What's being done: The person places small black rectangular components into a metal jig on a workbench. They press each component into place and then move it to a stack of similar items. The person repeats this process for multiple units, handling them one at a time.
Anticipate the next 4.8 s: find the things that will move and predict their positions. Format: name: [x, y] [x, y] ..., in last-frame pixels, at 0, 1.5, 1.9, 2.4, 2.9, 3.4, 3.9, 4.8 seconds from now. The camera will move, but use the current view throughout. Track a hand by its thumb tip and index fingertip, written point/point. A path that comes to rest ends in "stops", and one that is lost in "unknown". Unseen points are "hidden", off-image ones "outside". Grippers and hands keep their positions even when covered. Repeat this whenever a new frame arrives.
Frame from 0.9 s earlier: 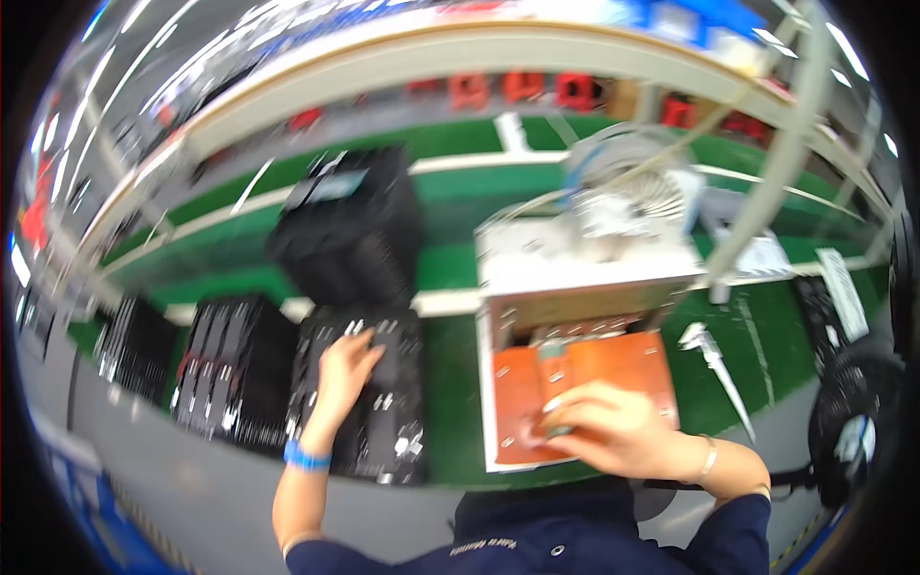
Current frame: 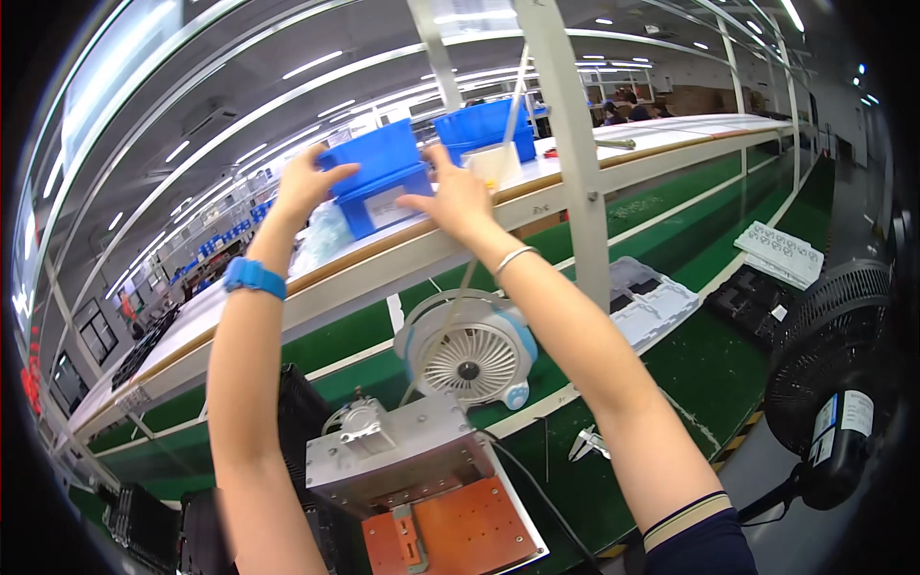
plain blue plastic bin: [371, 152] [252, 251] [252, 251] [252, 251] hidden hidden hidden hidden
blue plastic bin with white label: [385, 203] [391, 176] [397, 173] [380, 202] [364, 217] [364, 217] [364, 217] hidden
black rectangular battery cell: hidden hidden hidden hidden [281, 537] [288, 523] [294, 511] [460, 543]
left hand: [350, 166]/[331, 159] [387, 140]/[338, 124] [388, 145]/[345, 131] [340, 169]/[300, 144] [274, 530]/[262, 517] [312, 514]/[293, 512] [289, 502]/[292, 513] outside/[462, 563]
right hand: [400, 203]/[425, 156] [411, 207]/[420, 175] [415, 207]/[419, 176] [415, 192]/[426, 147] unknown

